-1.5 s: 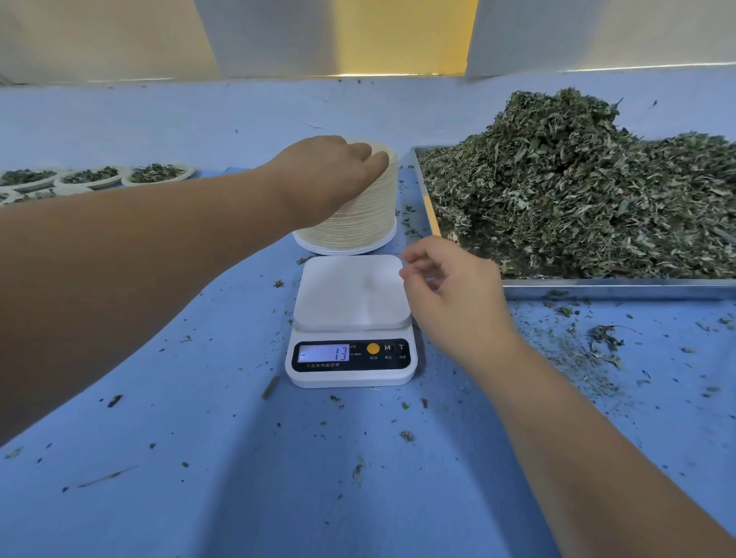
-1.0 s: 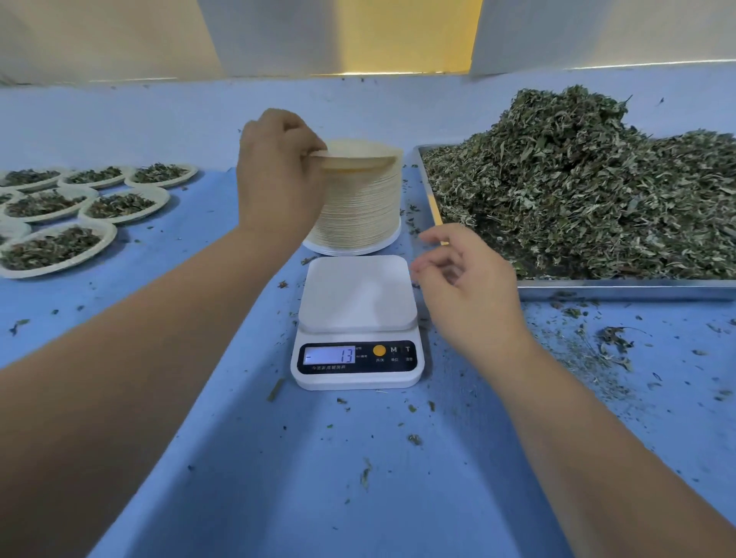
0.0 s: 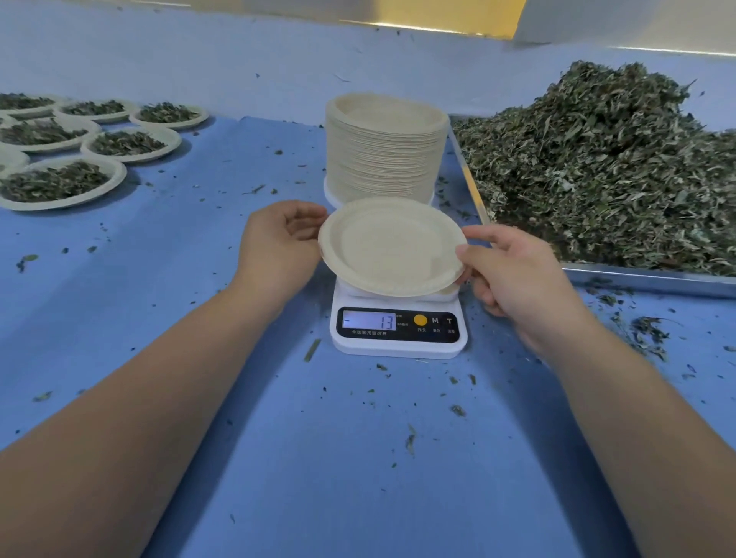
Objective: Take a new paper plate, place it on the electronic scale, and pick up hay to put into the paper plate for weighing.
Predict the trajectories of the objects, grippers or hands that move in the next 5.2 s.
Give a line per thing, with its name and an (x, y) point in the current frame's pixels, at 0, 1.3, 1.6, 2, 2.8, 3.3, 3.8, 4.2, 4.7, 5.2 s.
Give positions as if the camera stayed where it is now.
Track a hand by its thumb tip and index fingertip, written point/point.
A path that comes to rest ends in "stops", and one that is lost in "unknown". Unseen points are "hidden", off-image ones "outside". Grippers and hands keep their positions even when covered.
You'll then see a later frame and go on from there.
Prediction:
handful of dried hay: hidden hidden hidden hidden hidden hidden hidden (519, 221) (513, 222) (426, 178)
left hand: (321, 238)/(320, 215) (304, 241)/(334, 234) (289, 255)/(316, 226) (299, 223)/(318, 213) (305, 223)/(326, 213) (286, 228)/(308, 212) (287, 252)/(305, 231) (289, 254)/(306, 233) (292, 253)/(310, 235) (296, 256)/(314, 237)
right hand: (459, 243)/(458, 228) (477, 226)/(457, 255) (498, 212)/(480, 240) (490, 184)/(480, 169) (476, 195)/(476, 192) (514, 201)/(517, 202) (484, 225)/(510, 261) (513, 195)/(528, 226) (511, 197)/(529, 228) (425, 140)/(437, 175)

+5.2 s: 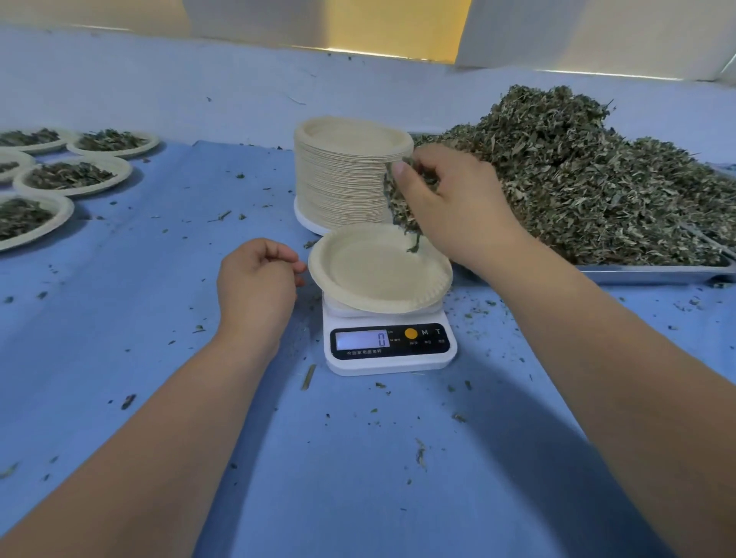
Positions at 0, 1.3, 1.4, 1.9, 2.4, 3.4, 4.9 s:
handful of dried hay: (405, 198) (378, 269) stops
pinch of dried hay: hidden hidden hidden hidden (357, 237) (400, 180) hidden
right hand: (400, 162)/(413, 194) (475, 230)/(481, 245) (474, 236)/(493, 261) (459, 230)/(455, 233) (339, 242)/(344, 210) (413, 172)/(416, 180) (392, 223)/(387, 227)

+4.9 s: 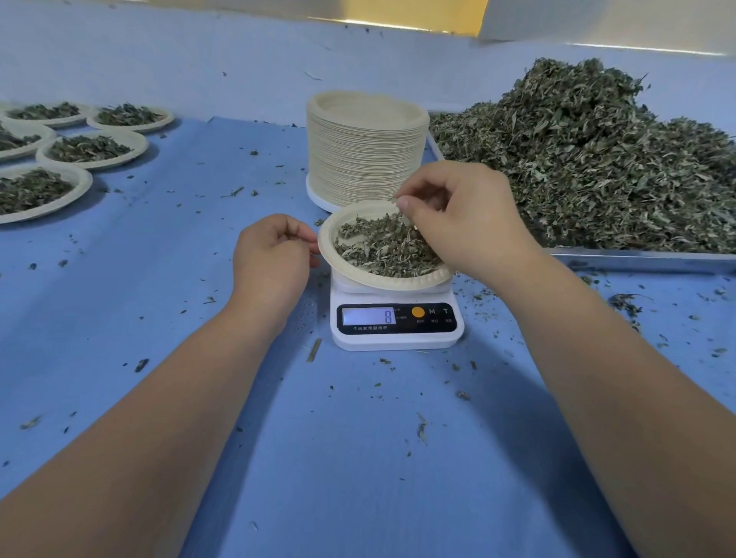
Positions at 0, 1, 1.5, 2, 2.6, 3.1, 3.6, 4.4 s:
pinch of dried hay: hidden hidden (379, 230) (393, 183) hidden hidden hidden hidden
left hand: (292, 257)/(313, 243) (292, 257)/(313, 242) (292, 258)/(313, 240) (292, 257)/(312, 240) (292, 259)/(311, 242) (290, 259)/(309, 241) (284, 257)/(301, 232) (287, 259)/(306, 231)
right hand: (403, 199)/(398, 203) (386, 219)/(386, 201) (373, 216)/(371, 220) (406, 169)/(399, 166) (527, 197)/(513, 196) (495, 206)/(480, 206) (486, 207)/(475, 209) (470, 221)/(498, 258)

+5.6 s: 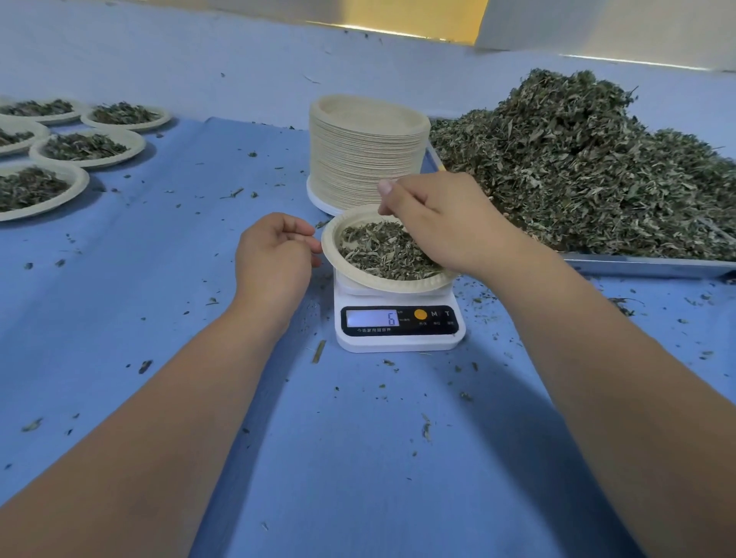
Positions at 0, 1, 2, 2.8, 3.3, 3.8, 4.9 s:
left hand: (296, 258)/(313, 235) (293, 262)/(312, 237) (292, 261)/(311, 237) (291, 257)/(308, 234) (290, 256)/(306, 232) (291, 258)/(309, 235) (331, 230)/(333, 208)
right hand: (385, 178)/(392, 218) (473, 215)/(503, 260) (483, 199)/(503, 240) (463, 135)/(486, 184) (423, 167)/(420, 200) (425, 214)/(426, 240) (458, 230)/(448, 238)

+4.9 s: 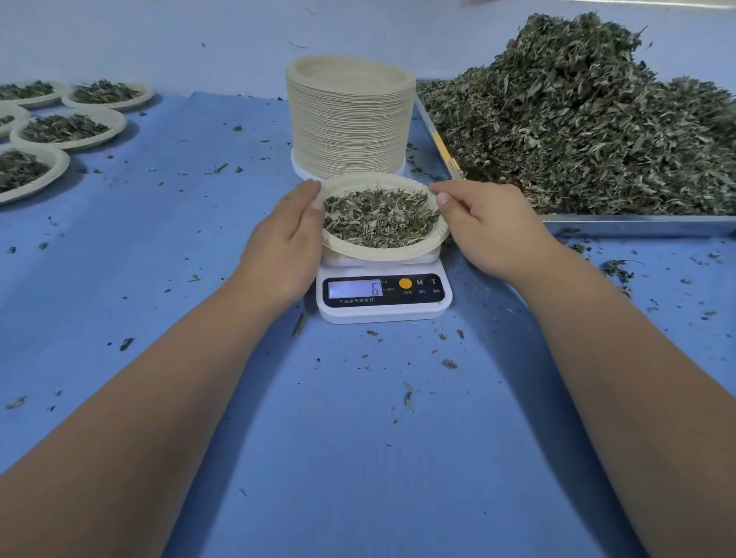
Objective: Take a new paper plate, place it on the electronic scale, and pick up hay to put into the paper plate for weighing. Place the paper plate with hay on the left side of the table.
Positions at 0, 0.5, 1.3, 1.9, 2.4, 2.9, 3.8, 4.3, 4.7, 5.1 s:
beige paper plate: (379, 216) (378, 216) (377, 216) (289, 216) outside outside (3, 216) stops
handful of dried hay: (378, 217) (377, 218) (378, 217) (285, 218) outside outside outside hidden hidden hidden
left hand: (310, 200)/(314, 177) (291, 192)/(300, 171) (286, 193)/(299, 182) (216, 209)/(218, 195) outside outside (314, 176)/(325, 127) (371, 109)/(378, 59) (369, 105)/(383, 110) (352, 107)/(370, 103)
right hand: (445, 194)/(436, 204) (472, 178)/(487, 212) (470, 172)/(481, 202) (341, 196)/(358, 209) outside/(33, 309) outside (345, 207)/(353, 170) (487, 193)/(486, 178) (478, 200)/(474, 180) (480, 202)/(474, 183)

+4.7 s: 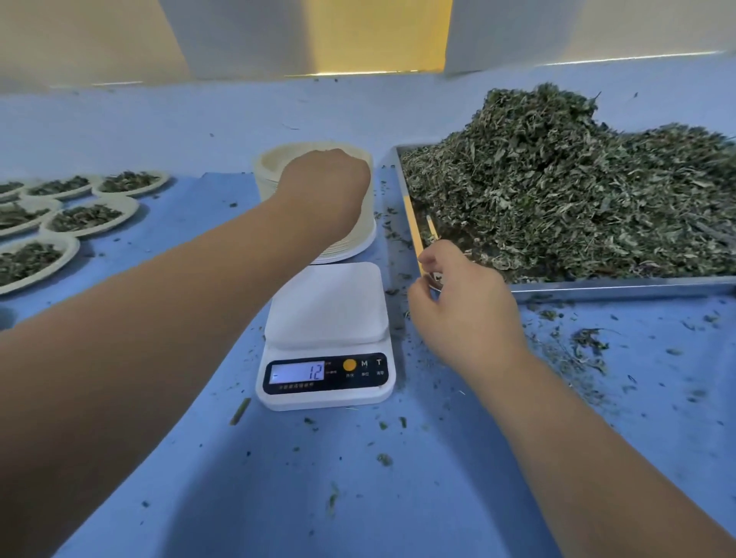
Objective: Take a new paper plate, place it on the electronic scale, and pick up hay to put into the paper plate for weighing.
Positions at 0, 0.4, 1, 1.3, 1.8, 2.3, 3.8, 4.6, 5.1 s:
beige paper plate: (313, 160) (314, 160) (312, 158) (348, 155) (358, 265) (324, 298) stops
handful of dried hay: hidden hidden hidden hidden hidden hidden hidden (452, 240) (443, 220)
left hand: (323, 190)/(336, 193) (308, 192)/(328, 185) (312, 181)/(347, 145) (305, 175)/(318, 165) (282, 269)/(292, 264) (259, 294)/(269, 272) (234, 250)/(258, 248) (229, 252)/(259, 251) (238, 257)/(261, 267)
right hand: (423, 276)/(420, 255) (425, 278)/(422, 258) (424, 278)/(421, 263) (424, 281)/(420, 266) (410, 284)/(414, 266) (411, 310)/(393, 282) (464, 235)/(485, 236) (439, 245)/(460, 227) (435, 221)/(449, 206)

